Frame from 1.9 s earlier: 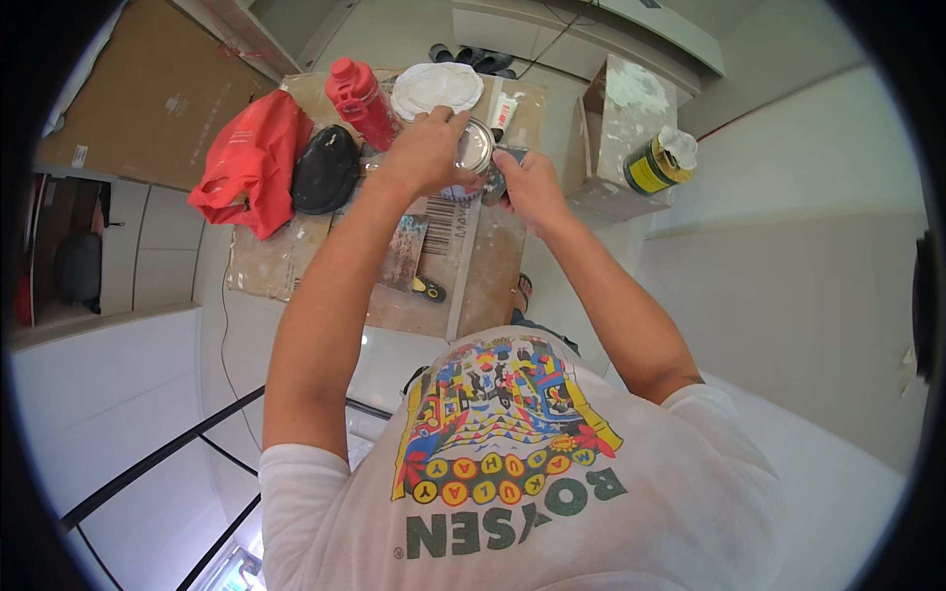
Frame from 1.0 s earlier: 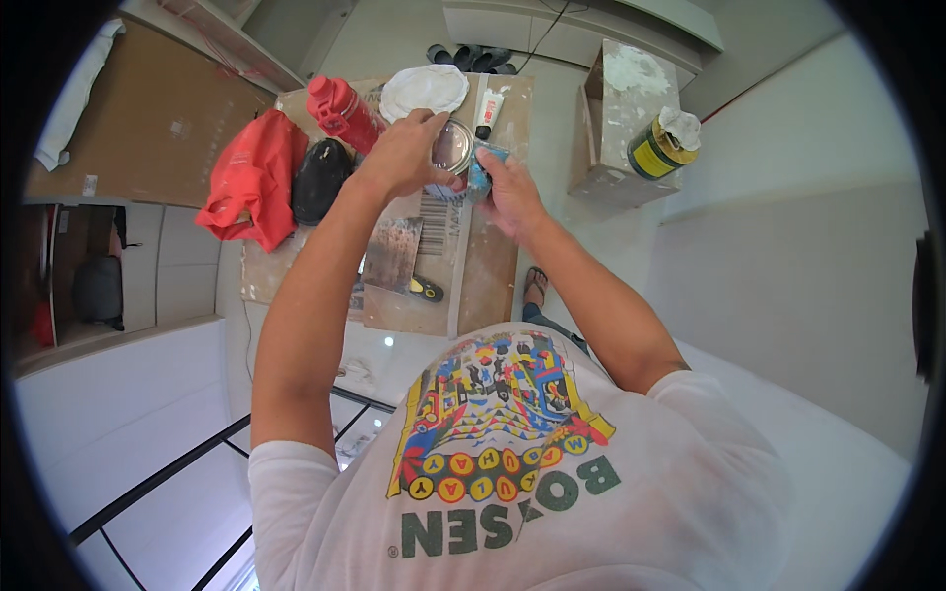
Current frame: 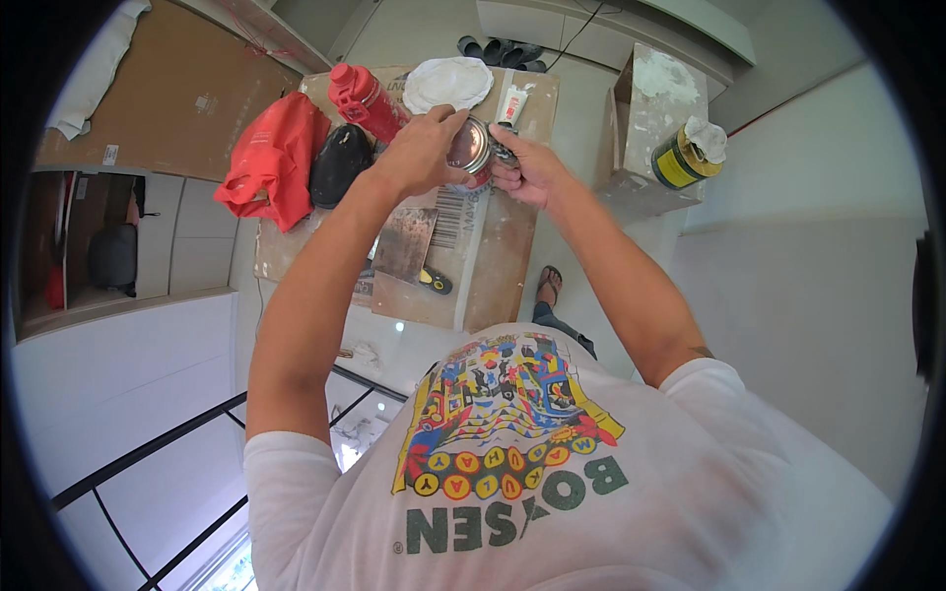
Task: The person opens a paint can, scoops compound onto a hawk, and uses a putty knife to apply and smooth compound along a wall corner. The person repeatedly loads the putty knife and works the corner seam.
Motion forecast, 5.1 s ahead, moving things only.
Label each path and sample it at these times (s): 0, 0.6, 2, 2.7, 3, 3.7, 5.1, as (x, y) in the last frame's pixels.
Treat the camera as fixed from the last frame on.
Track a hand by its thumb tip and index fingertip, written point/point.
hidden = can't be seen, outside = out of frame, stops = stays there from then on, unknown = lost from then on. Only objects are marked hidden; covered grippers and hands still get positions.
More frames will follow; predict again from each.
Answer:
round metal can lid: (469, 145) (465, 142) (454, 147) (455, 149) (454, 147) (430, 134) (362, 184)
small dark putty knife: (504, 152) (503, 152) (493, 139) (492, 143) (492, 141) (555, 224) (541, 254)
rectangular steel plate (hawk): (405, 242) (405, 242) (405, 242) (405, 242) (405, 242) (405, 242) (374, 251)
left hand: (462, 180)/(465, 112) (472, 180)/(439, 114) (474, 173)/(428, 125) (465, 183)/(445, 120) (464, 170)/(454, 118) (445, 136)/(452, 112) (377, 237)/(367, 226)
right hand: (494, 125)/(495, 147) (494, 128)/(493, 153) (468, 121)/(485, 144) (469, 123)/(477, 140) (468, 121)/(474, 139) (541, 196)/(545, 218) (548, 254)/(554, 257)

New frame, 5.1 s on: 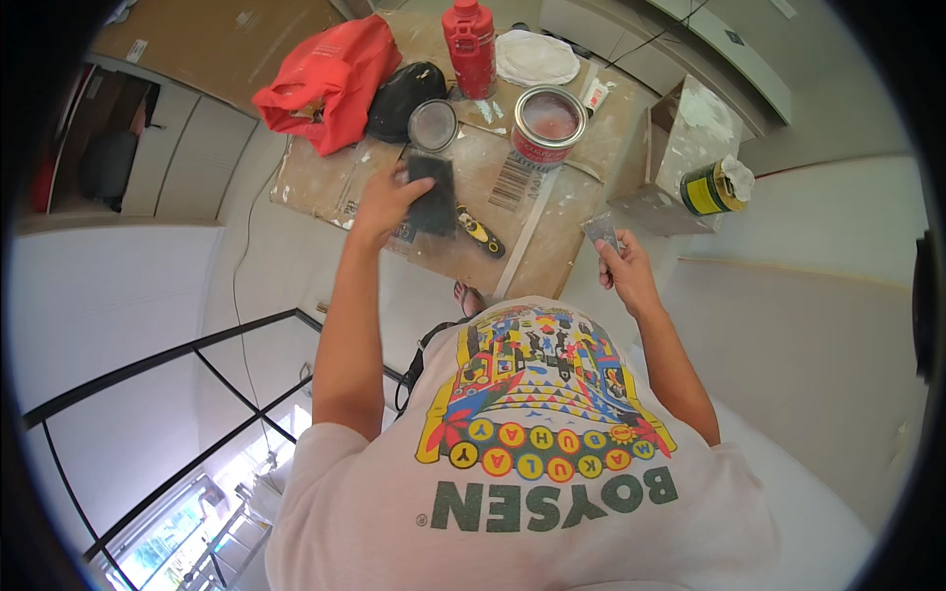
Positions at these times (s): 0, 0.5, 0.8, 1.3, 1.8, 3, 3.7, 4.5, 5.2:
round metal can lid: (432, 126) (432, 126) (435, 125) (431, 126) (591, 193) (596, 115) stops
small dark putty knife: (603, 238) (572, 232) (540, 228) stops
rectangular steel plate (hawk): (430, 195) (417, 206) (451, 189) stops
white hardener tube: (596, 95) (596, 95) (596, 95) (596, 95) (586, 97) (679, 163) (658, 152) (638, 139) (608, 116)
small black tube cap: (587, 112) (587, 112) (587, 112) (587, 112) (572, 106) (654, 156) (640, 158) (620, 146) (579, 151)
left hand: (431, 183)/(415, 171) (408, 191)/(417, 187) (424, 132)/(410, 117) (412, 128)/(405, 126) (559, 185)/(559, 189) (658, 168)/(644, 152) (640, 166)/(625, 160) (624, 142)/(616, 152) (602, 169)/(576, 151)
right hand: (600, 241)/(602, 246) (577, 238)/(572, 241) (545, 236)/(542, 237) (576, 215)/(580, 196) (590, 108)/(578, 87) (666, 157)/(667, 176) (654, 158)/(654, 171) (639, 157)/(619, 147) (610, 121)/(615, 123)

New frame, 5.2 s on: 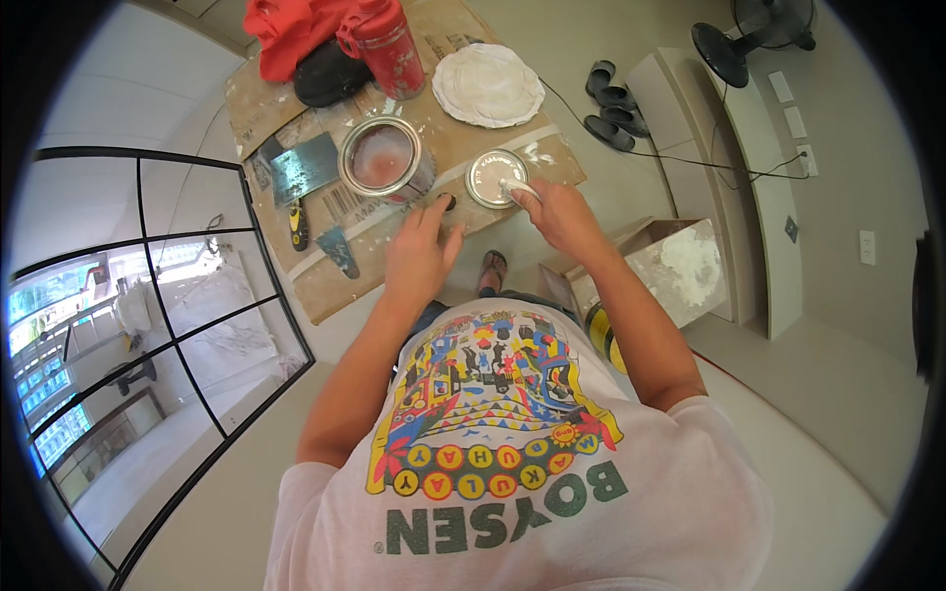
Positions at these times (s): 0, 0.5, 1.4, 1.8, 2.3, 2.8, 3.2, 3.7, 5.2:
white hardener tube: (519, 188) (524, 190) (521, 182) (516, 183) (527, 177) (498, 127) (501, 224) (500, 225) (489, 252)
small black tube cap: (448, 202) (446, 201) (446, 201) (446, 201) (446, 201) (446, 201) (454, 199) (454, 214) (459, 253)
left hand: (459, 235)/(447, 201) (414, 359)/(440, 316) outside outside outside (287, 264)/(286, 241) (460, 212)/(447, 192) (442, 206)/(450, 215) (452, 257)/(451, 238)
right hand: (515, 195)/(530, 201) (522, 191)/(536, 205) (515, 188)/(541, 192) (512, 191)/(537, 191) (524, 178)/(545, 176) (500, 119)/(494, 125) (507, 218)/(496, 216) (493, 239)/(493, 211) (486, 254)/(479, 247)

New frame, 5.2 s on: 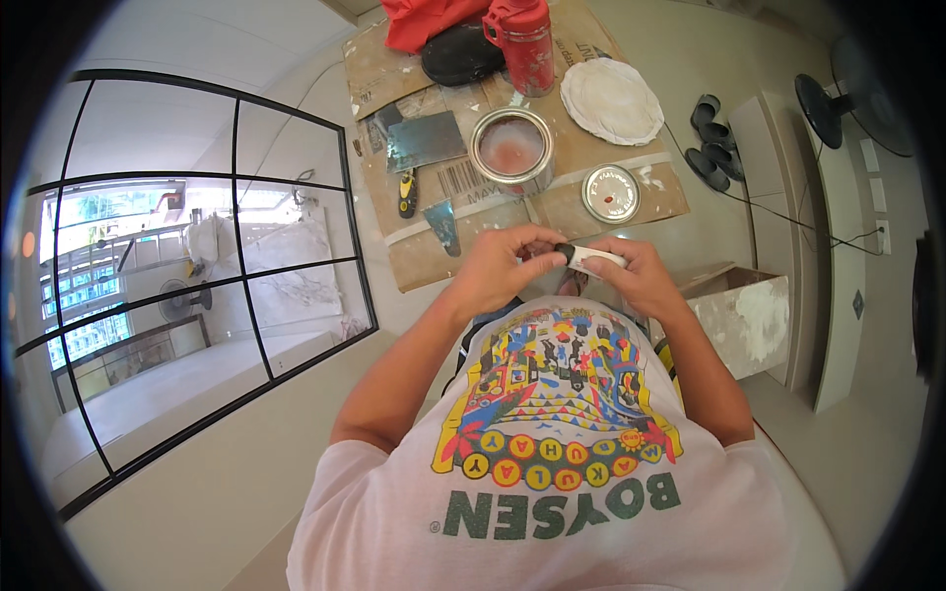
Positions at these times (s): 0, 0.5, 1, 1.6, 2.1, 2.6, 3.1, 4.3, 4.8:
small dark putty knife: (442, 226) (442, 226) (445, 224) (516, 147) (530, 124) (512, 135) (527, 112) (503, 143) (498, 150)
rectangular steel plate (hawk): (424, 140) (433, 138) (435, 144) (376, 209) (368, 214) (376, 213) (382, 212) (383, 217) (383, 223)
white hardener tube: (596, 260) (577, 110) hidden hidden hidden hidden hidden hidden hidden
small black tube cap: (563, 254) (554, 101) (550, 100) stops
left hand: (559, 256)/(559, 239) (438, 141)/(421, 122) (454, 136)/(445, 102) (366, 188)/(387, 184) (362, 190)/(386, 188) (367, 187)/(394, 189) (376, 185)/(400, 190) (383, 191)/(401, 193) (383, 197)/(403, 200)
right hand: (589, 261)/(582, 254) (588, 114)/(594, 102) (457, 243)/(481, 232) (541, 166)/(555, 155) (552, 132)/(567, 130) (533, 132)/(551, 132) (542, 123)/(564, 129) (525, 144)/(534, 141) (530, 163)/(528, 152)

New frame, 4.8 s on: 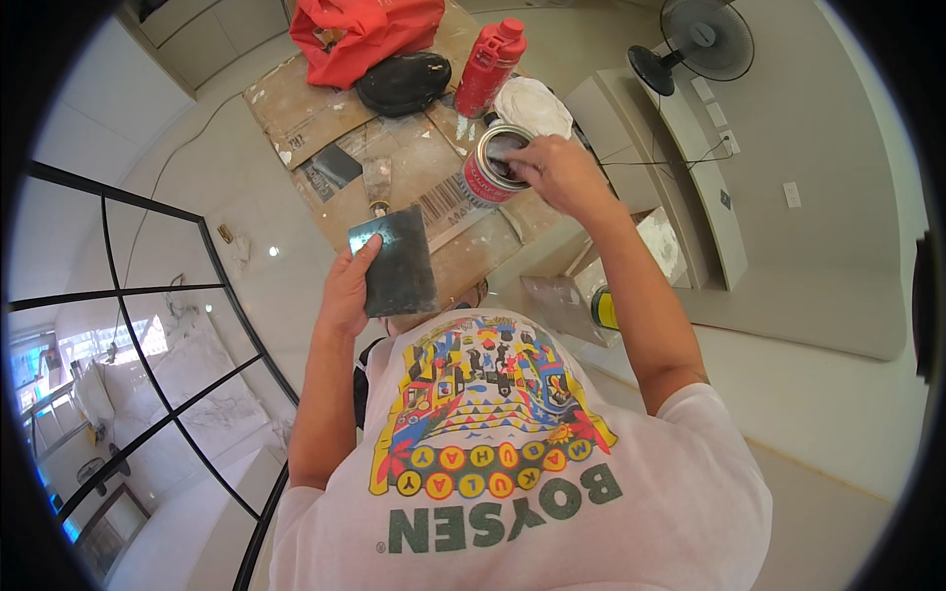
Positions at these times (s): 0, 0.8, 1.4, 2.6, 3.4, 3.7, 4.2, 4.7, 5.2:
small dark putty knife: (506, 163) (504, 157) (527, 178) (534, 136) (536, 174) (541, 178) (573, 185) (603, 212) (588, 207)
rectangular steel plate (hawk): (393, 263) (405, 264) (411, 261) (427, 231) (495, 180) (497, 188) (488, 170) (443, 176) (447, 215)
left hand: (374, 238)/(391, 238) (390, 238)/(407, 239) (393, 235)/(410, 236) (399, 199)/(424, 204) (472, 152)/(493, 155) (478, 157)/(498, 163) (456, 146)/(473, 144) (407, 152)/(417, 149) (411, 194)/(424, 188)
right hand: (521, 171)/(512, 163) (510, 153)/(513, 151) (536, 183)/(523, 173) (544, 144)/(544, 145) (557, 204)/(554, 176) (562, 210)/(555, 182) (591, 202)/(558, 197) (608, 224)/(598, 226) (588, 214)/(588, 196)

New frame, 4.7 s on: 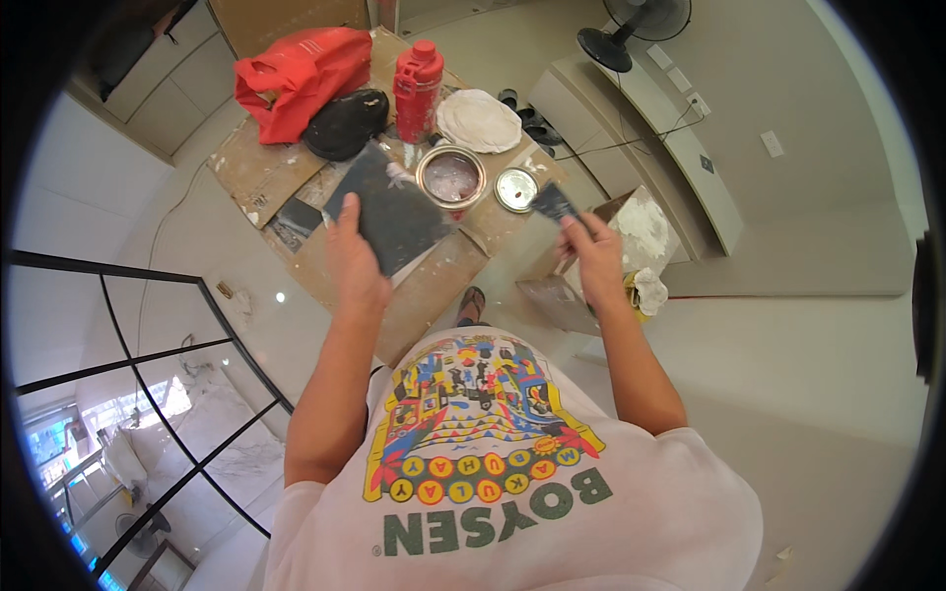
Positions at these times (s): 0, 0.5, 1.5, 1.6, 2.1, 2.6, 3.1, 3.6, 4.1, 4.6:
small dark putty knife: (559, 208) (549, 205) (532, 206) (531, 206) (545, 201) (479, 188) (462, 185) (437, 188) (473, 257) (651, 364)
rectangular steel plate (hawk): (389, 210) (402, 245) (400, 237) (399, 238) (402, 237) (433, 206) (423, 204) (409, 215) (442, 255) (592, 344)
left hand: (349, 195)/(361, 189) (362, 234)/(376, 224) (360, 227)/(374, 214) (360, 226)/(372, 215) (362, 227)/(376, 216) (407, 209)/(427, 210) (411, 215)/(434, 233) (396, 229)/(414, 229) (428, 268)/(442, 281) (594, 310)/(611, 316)
right hand: (566, 219)/(557, 224) (551, 212)/(547, 194) (545, 226)/(530, 203) (545, 226)/(529, 204) (552, 205)/(547, 204) (495, 208)/(490, 174) (476, 226)/(468, 181) (449, 234)/(440, 196) (474, 299)/(478, 260) (640, 393)/(656, 379)

